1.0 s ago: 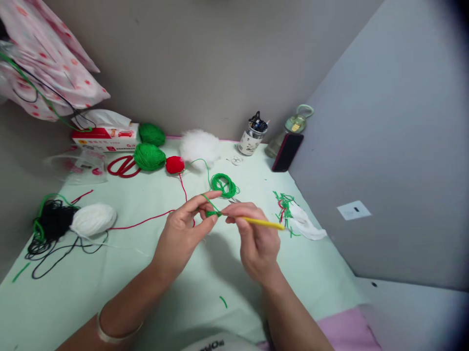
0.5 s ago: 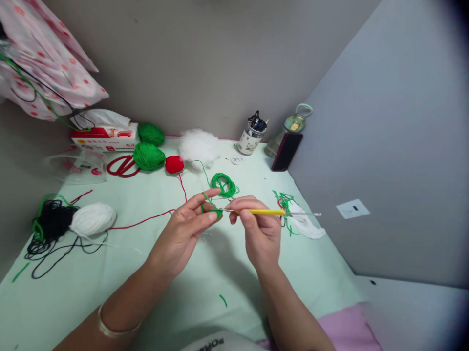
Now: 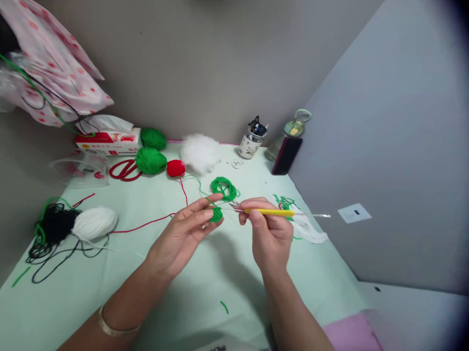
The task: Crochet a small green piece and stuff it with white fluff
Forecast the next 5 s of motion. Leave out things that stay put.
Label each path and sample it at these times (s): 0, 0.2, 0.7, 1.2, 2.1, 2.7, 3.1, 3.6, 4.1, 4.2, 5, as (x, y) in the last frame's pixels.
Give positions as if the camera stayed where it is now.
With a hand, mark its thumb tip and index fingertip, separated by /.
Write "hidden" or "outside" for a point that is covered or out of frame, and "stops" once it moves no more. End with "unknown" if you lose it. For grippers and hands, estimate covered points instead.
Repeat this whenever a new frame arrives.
yellow-handled crochet hook: (270, 212) (261, 214) (264, 223) (262, 214) (265, 205) (270, 216) (271, 220) (270, 224) (273, 219) (262, 220) (264, 215)
small green crochet piece: (215, 214) (222, 220) (215, 218) (221, 221) (223, 219) (217, 218) (217, 218) (217, 219) (215, 217) (220, 221) (217, 214)
right hand: (245, 211)/(234, 210) (239, 209)/(229, 209) (239, 219)/(225, 216) (242, 211)/(229, 212) (250, 204)/(238, 209) (247, 216)/(233, 216) (250, 216)/(236, 218) (246, 219)/(233, 217) (246, 216)/(235, 214) (241, 215)/(230, 214) (242, 212)/(232, 209)

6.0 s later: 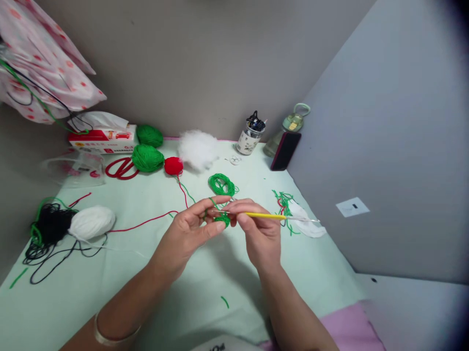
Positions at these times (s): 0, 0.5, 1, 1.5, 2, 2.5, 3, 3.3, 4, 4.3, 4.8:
yellow-handled crochet hook: (265, 215) (268, 218) (269, 230) (274, 222) (251, 238) (265, 203) (235, 261) (266, 209) (255, 228) (271, 209) (265, 204)
small green crochet piece: (223, 220) (214, 216) (216, 215) (218, 215) (219, 222) (221, 218) (216, 218) (219, 218) (216, 214) (215, 214) (221, 218)
left hand: (226, 219)/(228, 199) (220, 215)/(222, 198) (218, 217)/(222, 198) (220, 211)/(224, 195) (220, 211)/(222, 198) (222, 214)/(225, 198) (224, 217)/(221, 194) (221, 213)/(223, 195) (223, 215)/(220, 192) (221, 211)/(224, 198) (223, 214)/(225, 199)
right hand: (241, 212)/(232, 213) (242, 217)/(231, 215) (239, 223)/(230, 217) (242, 217)/(230, 214) (233, 217)/(222, 213) (244, 204)/(234, 208) (227, 226)/(212, 222) (241, 210)/(231, 212) (227, 219)/(216, 216) (242, 210)/(231, 210) (245, 206)/(235, 209)

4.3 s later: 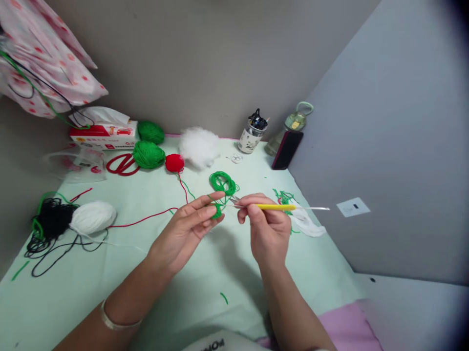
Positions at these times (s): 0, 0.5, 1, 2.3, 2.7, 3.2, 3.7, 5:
yellow-handled crochet hook: (273, 207) (267, 201) (244, 252) (256, 246) (264, 217) (263, 212) (267, 220) (266, 208)
small green crochet piece: (216, 211) (222, 215) (216, 215) (222, 221) (222, 214) (224, 217) (217, 214) (221, 215)
right hand: (243, 207)/(233, 207) (246, 203)/(236, 206) (228, 223)/(215, 218) (236, 218)/(223, 216) (232, 213)/(222, 210) (240, 207)/(230, 208) (237, 216)/(225, 214) (241, 207)/(232, 207)

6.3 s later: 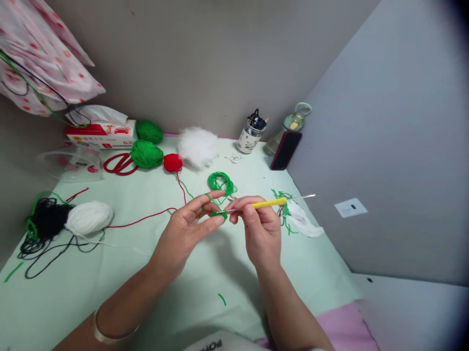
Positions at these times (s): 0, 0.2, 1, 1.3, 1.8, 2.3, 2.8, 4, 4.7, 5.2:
yellow-handled crochet hook: (267, 204) (266, 203) (269, 200) (267, 211) (268, 205) (269, 200) (263, 231) (269, 201) (257, 247) (266, 210)
right hand: (245, 205)/(235, 208) (245, 203)/(235, 208) (249, 201)/(239, 209) (240, 212)/(227, 214) (248, 204)/(237, 208) (250, 202)/(240, 208) (238, 215)/(226, 212) (248, 202)/(236, 207) (228, 223)/(215, 219) (244, 208)/(232, 209)

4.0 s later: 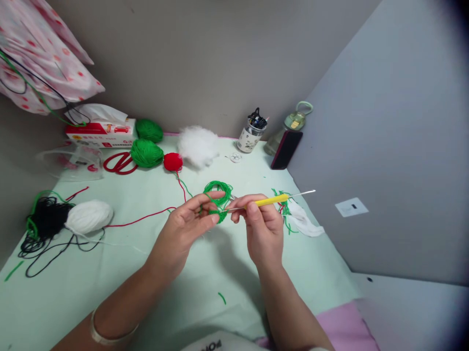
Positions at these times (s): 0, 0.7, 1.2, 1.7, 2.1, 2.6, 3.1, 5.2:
yellow-handled crochet hook: (269, 201) (257, 247) (266, 210) (271, 207) (266, 200) (236, 252) (261, 218) (240, 202)
small green crochet piece: (219, 215) (215, 214) (220, 217) (214, 212) (221, 214) (212, 213) (220, 213) (210, 209)
left hand: (221, 212)/(223, 195) (222, 215)/(221, 194) (222, 211)/(223, 191) (219, 208)/(222, 196) (223, 212)/(225, 195) (223, 212)/(220, 190) (225, 212)/(223, 191) (210, 197)/(210, 200)
right hand: (248, 202)/(236, 207) (229, 223)/(215, 220) (244, 208)/(232, 210) (244, 207)/(232, 207) (247, 201)/(236, 204) (227, 222)/(214, 218) (230, 214)/(221, 210) (280, 161)/(287, 159)

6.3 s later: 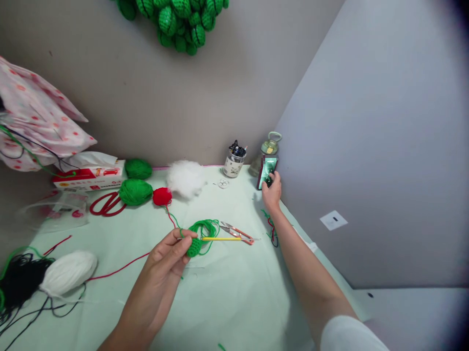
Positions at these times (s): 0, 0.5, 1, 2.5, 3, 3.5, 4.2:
yellow-handled crochet hook: (221, 239) (222, 241) (223, 243) (223, 245) (223, 246) (223, 245) (226, 248)

